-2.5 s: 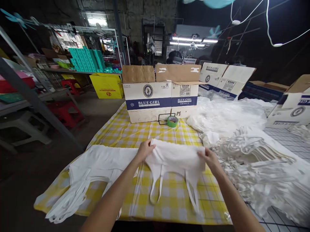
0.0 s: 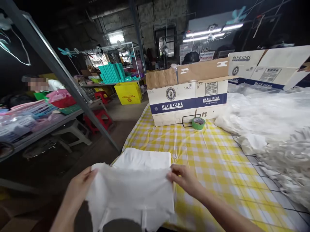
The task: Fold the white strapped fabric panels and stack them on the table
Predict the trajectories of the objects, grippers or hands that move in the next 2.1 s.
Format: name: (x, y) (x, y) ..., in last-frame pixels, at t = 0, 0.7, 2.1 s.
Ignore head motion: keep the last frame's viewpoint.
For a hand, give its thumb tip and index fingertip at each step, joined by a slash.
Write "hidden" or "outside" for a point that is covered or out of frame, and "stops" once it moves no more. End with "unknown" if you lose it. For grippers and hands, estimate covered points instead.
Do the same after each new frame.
white strapped camisole panel: (131, 192) (146, 165) (144, 156)
right hand: (169, 175)/(172, 182) (169, 154)/(170, 159) (213, 177)/(211, 166)

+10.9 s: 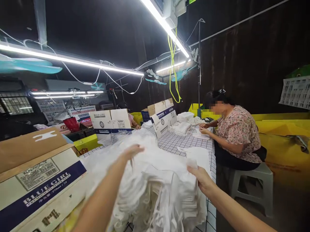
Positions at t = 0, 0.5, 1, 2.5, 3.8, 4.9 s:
thick stack of white strapped panels: (160, 184) (167, 184) (171, 186) (171, 200) (172, 196) (169, 187)

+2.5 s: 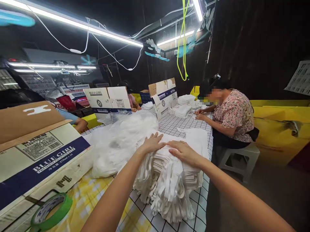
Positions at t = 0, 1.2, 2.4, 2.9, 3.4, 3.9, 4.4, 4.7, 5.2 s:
thick stack of white strapped panels: (170, 169) (171, 166) (167, 159) stops
clear plastic bag of white fabric: (124, 139) (124, 139) (124, 139) (110, 143) (116, 139) (108, 142) (105, 144) (106, 144) (107, 146)
left hand: (165, 142)/(163, 133) (143, 166)/(135, 157) (136, 156)/(138, 150) (128, 135)/(129, 136) (114, 138)/(115, 139) (99, 152)/(100, 153) (97, 154)/(98, 157) (95, 155)/(95, 157) (97, 173)/(91, 168)

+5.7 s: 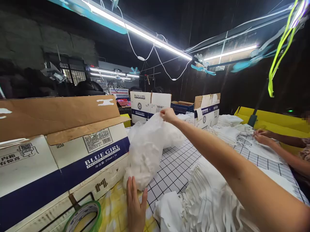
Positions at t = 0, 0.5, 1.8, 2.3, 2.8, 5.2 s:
clear plastic bag of white fabric: (150, 147) (150, 144) (160, 145) (156, 146) (156, 148) (168, 143)
left hand: (145, 188)/(133, 177) (159, 190)/(148, 179) (157, 136)/(154, 135) (149, 136)/(148, 140) (148, 138)/(149, 139) (162, 142)/(171, 134)
right hand: (162, 113)/(162, 116) (163, 108)/(164, 109) (172, 127)/(173, 129) (173, 133)/(172, 133) (174, 130)/(173, 131) unknown

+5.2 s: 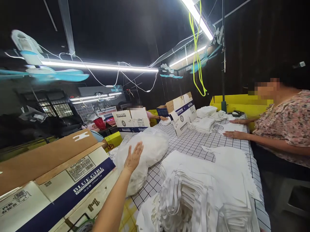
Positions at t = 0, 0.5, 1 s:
left hand: (137, 155)/(144, 146) (136, 152)/(137, 146) (137, 140)/(137, 141)

